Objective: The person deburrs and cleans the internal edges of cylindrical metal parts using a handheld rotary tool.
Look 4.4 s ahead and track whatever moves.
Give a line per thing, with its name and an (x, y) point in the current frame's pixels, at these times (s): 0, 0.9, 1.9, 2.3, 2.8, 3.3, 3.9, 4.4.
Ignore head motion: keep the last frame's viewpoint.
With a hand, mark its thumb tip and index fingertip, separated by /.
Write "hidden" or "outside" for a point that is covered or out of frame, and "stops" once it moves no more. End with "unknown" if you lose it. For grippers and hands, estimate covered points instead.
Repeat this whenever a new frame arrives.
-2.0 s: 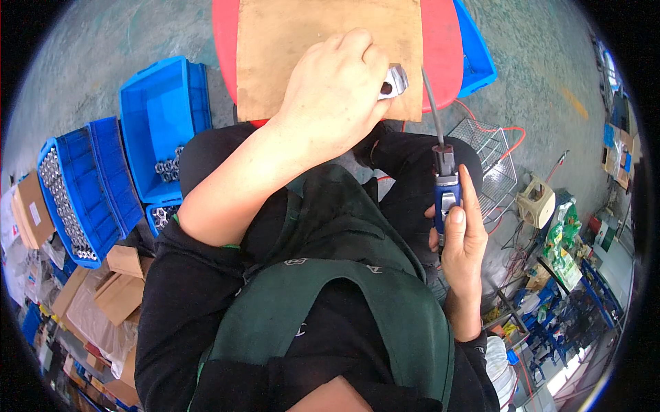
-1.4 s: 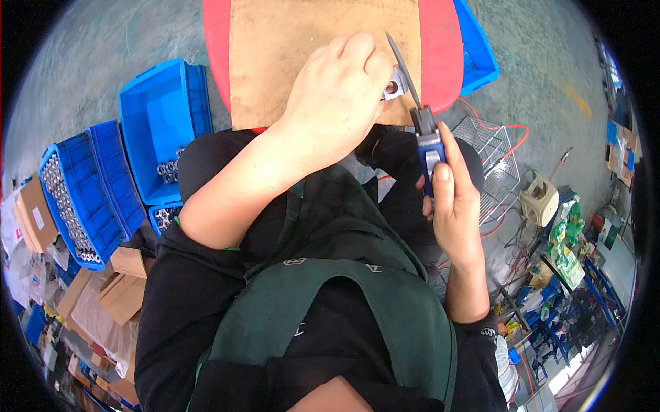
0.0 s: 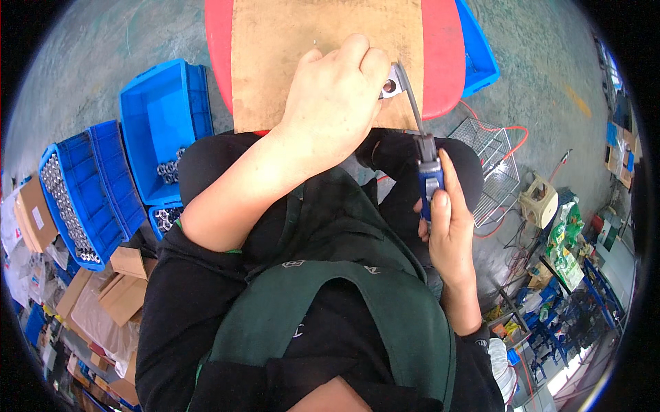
blue pneumatic filing tool: (430, 176) (427, 153) (428, 179) (434, 136) (441, 190) (424, 149) (439, 193) (423, 157)
right hand: (439, 187)/(440, 153) (436, 163)/(436, 130) (435, 187)/(439, 152) (442, 153)/(444, 118) (445, 206)/(453, 168) (434, 160)/(433, 127) (442, 208)/(450, 170) (434, 167)/(432, 134)

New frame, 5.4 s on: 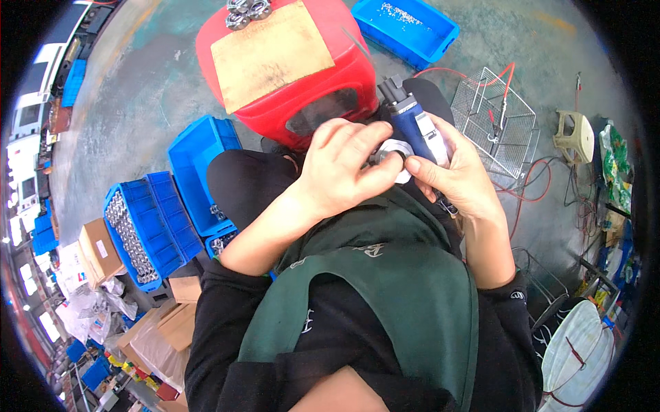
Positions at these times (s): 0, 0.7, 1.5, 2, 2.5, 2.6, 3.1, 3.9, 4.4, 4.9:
steel hex nut: (393, 160) (425, 191) (403, 186) (402, 196) (415, 186) (421, 187) (403, 176) (366, 139) (378, 146) (346, 130)
blue pneumatic filing tool: (415, 126) (481, 165) (456, 157) (441, 155) (443, 146) (449, 142) (444, 138) (443, 151) (439, 153) (436, 156)
left hand: (381, 164)/(391, 149) (435, 213)/(431, 171) (405, 199)/(403, 160) (414, 211)/(410, 169) (420, 211)/(411, 156) (421, 213)/(418, 158) (402, 184)/(404, 152) (318, 126)/(388, 131) (341, 148)/(388, 128) (302, 133)/(359, 105)
right hand: (406, 159)/(408, 116) (459, 202)/(475, 141) (440, 191)/(453, 140) (428, 197)/(433, 139) (432, 180)/(429, 136) (437, 174)/(437, 134) (430, 170)/(436, 132) (430, 187)/(440, 145) (425, 184)/(434, 147) (421, 186)/(430, 147)

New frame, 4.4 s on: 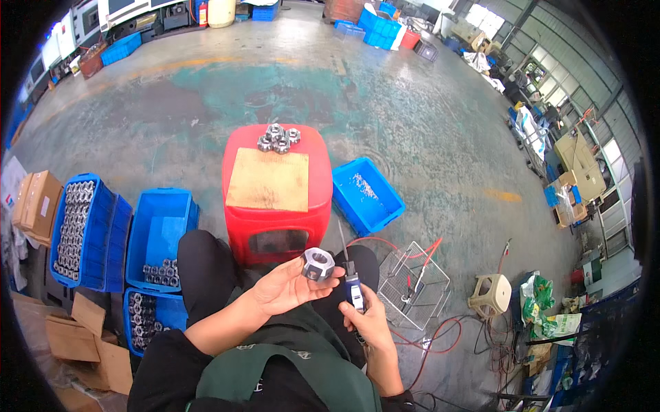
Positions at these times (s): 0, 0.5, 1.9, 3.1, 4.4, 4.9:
steel hex nut: (318, 265) (304, 249) (296, 249) (271, 242) (217, 229) (162, 276)
blue pneumatic filing tool: (354, 287) (351, 289) (348, 286) (341, 287) (374, 283) (377, 260)
left hand: (297, 258)/(326, 257) (280, 240)/(316, 238) (303, 270)/(288, 231) (239, 230)/(280, 228) (195, 223)/(218, 219) (166, 273)/(162, 270)
right hand: (339, 304)/(351, 285) (336, 305)/(348, 284) (334, 304)/(347, 284) (328, 303)/(340, 284) (362, 287)/(368, 282) (375, 256)/(376, 258)

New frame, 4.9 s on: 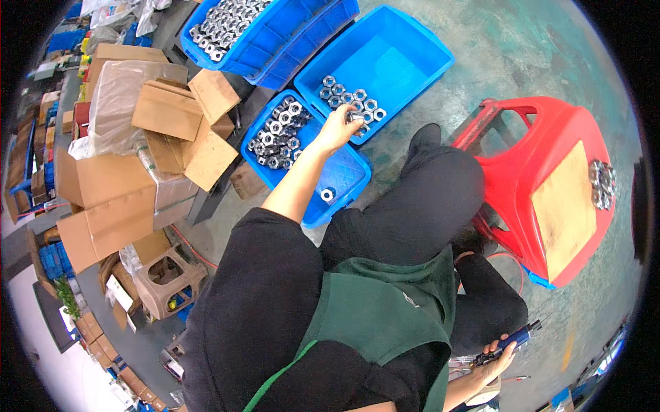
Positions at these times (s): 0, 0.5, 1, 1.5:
steel hex nut: (354, 116) (343, 90) hidden hidden
left hand: (363, 119)/(357, 108) (356, 91)/(345, 83) (353, 92)/(347, 84) (347, 95)/(348, 83)
right hand: (516, 342)/(513, 335) (518, 350)/(508, 346) (522, 347)/(513, 343) (516, 359)/(511, 352)

